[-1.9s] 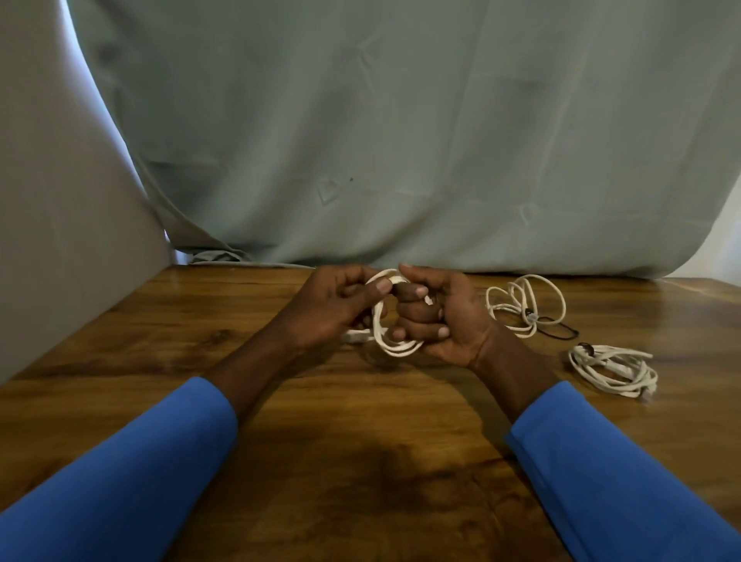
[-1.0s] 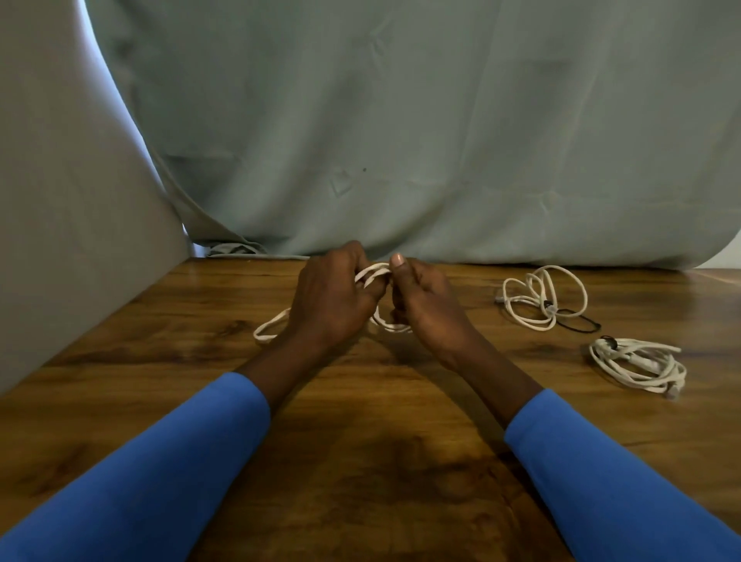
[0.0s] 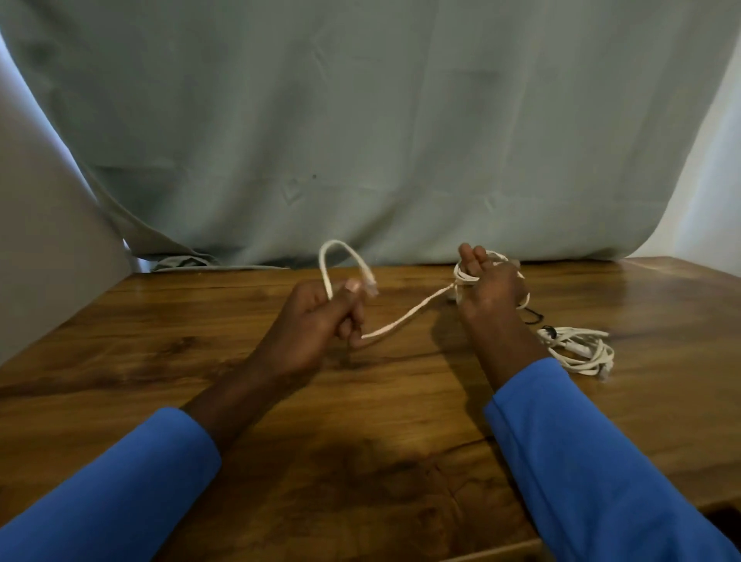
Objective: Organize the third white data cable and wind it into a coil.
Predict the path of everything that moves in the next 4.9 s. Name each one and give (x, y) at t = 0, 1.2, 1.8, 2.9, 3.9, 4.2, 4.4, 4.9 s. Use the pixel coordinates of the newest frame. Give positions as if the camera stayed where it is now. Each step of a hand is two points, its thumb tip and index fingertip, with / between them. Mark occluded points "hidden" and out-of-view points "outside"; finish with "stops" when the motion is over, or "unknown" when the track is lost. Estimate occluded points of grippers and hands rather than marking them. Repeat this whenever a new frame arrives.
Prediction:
white data cable: (463, 275) (366, 274) (395, 281) (326, 309) (344, 307) (342, 303) (336, 318) (337, 299)
left hand: (358, 284)/(370, 316) (270, 278)/(270, 272) (368, 332)/(364, 355) (326, 262)/(323, 282) (349, 297)/(350, 275) (324, 279)/(335, 262) (327, 290)/(337, 266) (323, 275)/(330, 289)
right hand: (498, 260)/(472, 251) (390, 242)/(395, 263) (428, 261)/(423, 273) (335, 252)/(327, 309) (354, 253)/(343, 302) (340, 272)/(338, 285) (333, 293)/(332, 293) (347, 282)/(337, 288)

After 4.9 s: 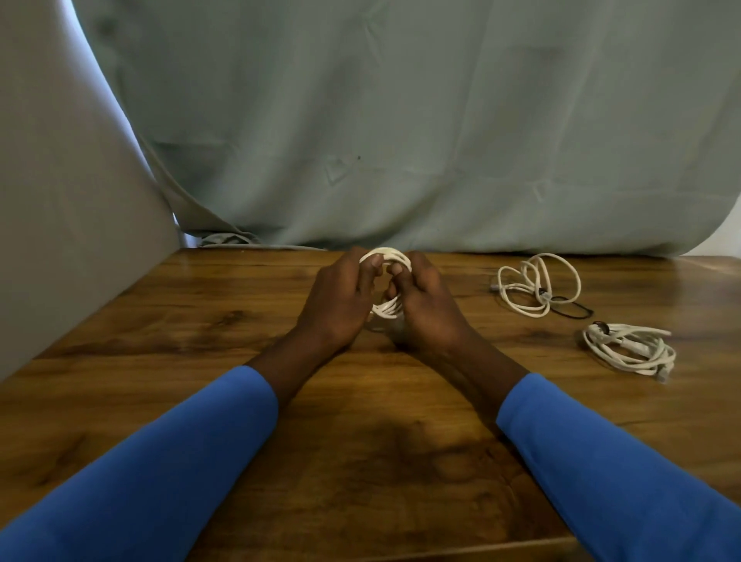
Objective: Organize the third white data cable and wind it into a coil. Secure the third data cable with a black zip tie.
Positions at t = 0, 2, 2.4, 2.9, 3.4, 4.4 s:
white data cable: (386, 282) (558, 355) (549, 355) (441, 326) (432, 300) (396, 328)
black zip tie: (574, 313) (615, 286) (534, 281) (402, 296) (401, 293) (407, 276)
left hand: (374, 256)/(379, 271) (605, 279)/(602, 284) (549, 285)/(555, 282) (405, 297)/(419, 288) (397, 300)/(395, 283) (406, 283)/(404, 265)
right hand: (396, 266)/(386, 271) (593, 297)/(567, 340) (573, 293)/(556, 334) (450, 277)/(448, 303) (423, 269)/(410, 284) (405, 257)/(365, 289)

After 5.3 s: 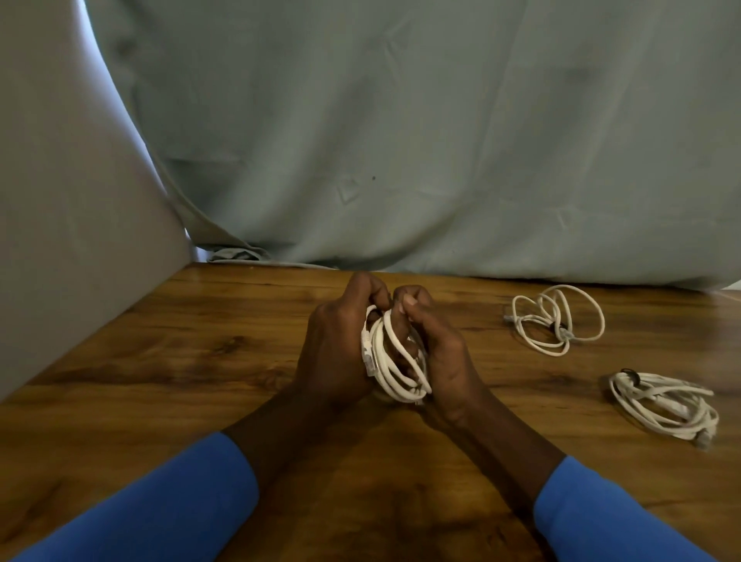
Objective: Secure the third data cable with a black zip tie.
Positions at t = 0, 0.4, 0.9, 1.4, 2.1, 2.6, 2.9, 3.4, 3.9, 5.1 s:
white data cable: (396, 357) (399, 359) (428, 349) (436, 369) (415, 373) (417, 386) (421, 384) (416, 384) stops
black zip tie: (389, 309) (379, 305) (426, 294) (439, 346) (425, 349) (393, 331) (395, 330) (396, 325) (387, 328) (387, 327)
left hand: (414, 326)/(386, 309) (410, 332)/(390, 301) (389, 331)/(409, 299) (408, 345)/(416, 342) (407, 354)/(410, 379) (390, 310)/(388, 291) (387, 307)/(378, 301) (388, 313)/(389, 298) (385, 308)/(378, 305) (384, 316)/(380, 309)
right hand: (399, 296)/(393, 317) (390, 306)/(393, 324) (421, 287)/(407, 292) (437, 293)/(433, 307) (420, 291)/(418, 302) (395, 310)/(401, 328) (404, 307)/(403, 324) (402, 311)/(398, 321) (398, 315)/(395, 319) (395, 318)/(395, 328)

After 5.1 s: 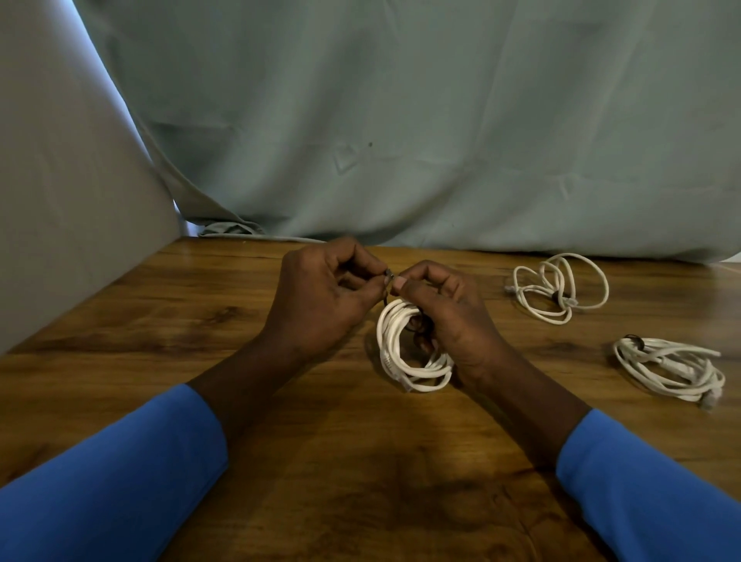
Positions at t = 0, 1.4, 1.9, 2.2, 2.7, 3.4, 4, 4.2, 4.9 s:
white data cable: (412, 346) (416, 348) (419, 351) (429, 356) (443, 363) (441, 360) (424, 353) stops
black zip tie: (387, 291) (395, 290) (396, 297) (399, 303) (401, 312) (400, 308) (391, 295) (389, 296) (383, 302)
left hand: (384, 280)/(380, 272) (393, 294)/(393, 281) (386, 294)/(395, 282) (389, 306)/(393, 293) (394, 318)/(392, 308) (394, 307)/(398, 299) (390, 296)/(396, 277) (391, 292)/(399, 278) (387, 290)/(392, 282)
right hand: (394, 281)/(395, 291) (395, 290)/(401, 300) (398, 293)/(405, 304) (399, 300)/(404, 312) (401, 305)/(403, 328) (401, 302)/(406, 321) (402, 286)/(401, 300) (405, 287)/(405, 299) (400, 285)/(395, 301)

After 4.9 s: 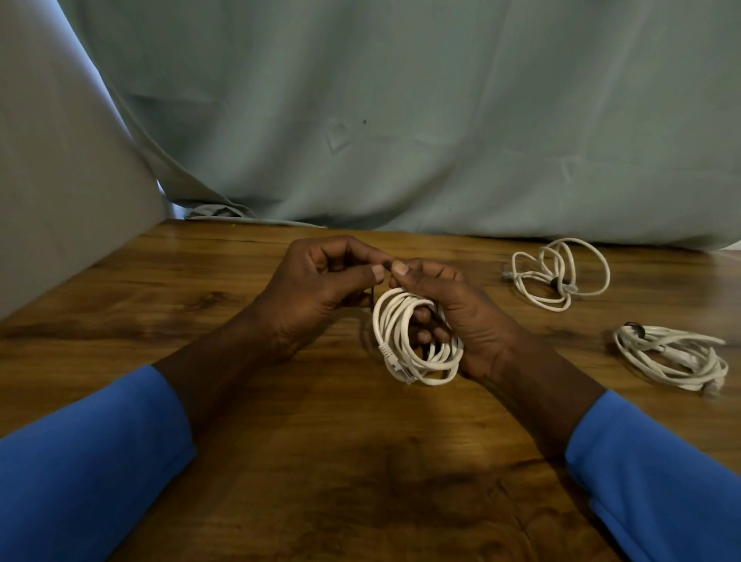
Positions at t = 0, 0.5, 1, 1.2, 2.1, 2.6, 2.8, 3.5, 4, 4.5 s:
black zip tie: (375, 286) (377, 282) (375, 283) (382, 279) (363, 272) (381, 269) (378, 274) (382, 260) (372, 270) (336, 280)
left hand: (379, 274)/(385, 265) (381, 279)/(393, 263) (381, 277)/(392, 266) (380, 281)/(391, 262) (372, 255)/(375, 251) (377, 280)/(385, 275) (377, 283)/(380, 283) (383, 272)/(388, 267) (371, 258)/(378, 256) (329, 232)/(345, 229)
right hand: (393, 268)/(388, 285) (389, 269)/(390, 281) (392, 270)/(391, 283) (395, 270)/(392, 281) (392, 270)/(388, 285) (394, 268)/(395, 265) (386, 276)/(384, 264) (396, 263)/(393, 254) (401, 256)/(388, 266) (403, 242)/(396, 275)

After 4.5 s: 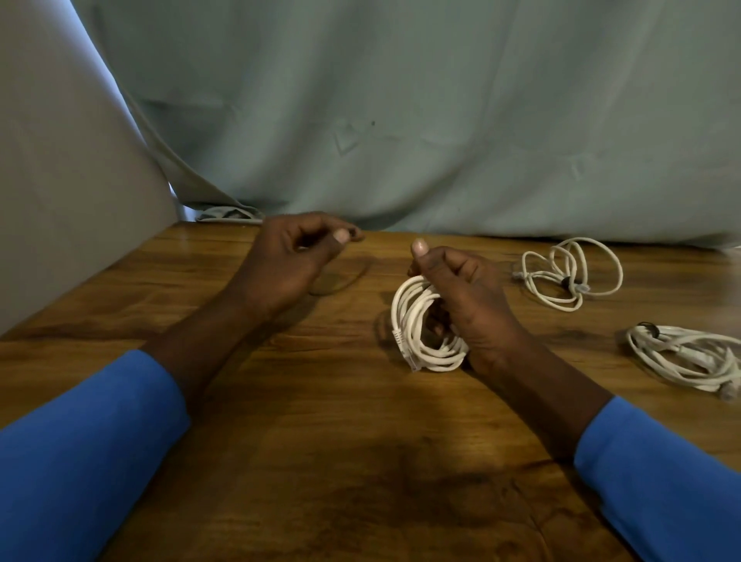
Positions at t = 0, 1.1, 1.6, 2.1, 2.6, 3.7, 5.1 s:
white data cable: (426, 326) (411, 344) (402, 347) (399, 336) (416, 312) (432, 302) (411, 308)
black zip tie: (347, 280) (387, 351) (379, 360) (369, 346) (388, 264) (386, 264) (409, 276)
left hand: (340, 233)/(356, 230) (404, 302)/(409, 310) (401, 309)/(369, 325) (389, 291)/(354, 311) (377, 267)/(366, 290) (368, 284)/(380, 287) (417, 285)/(400, 268)
right hand: (415, 243)/(407, 276) (403, 244)/(411, 295) (380, 269)/(385, 286) (390, 298)/(395, 277) (415, 276)/(423, 269) (431, 265)/(437, 256) (404, 271)/(411, 261)

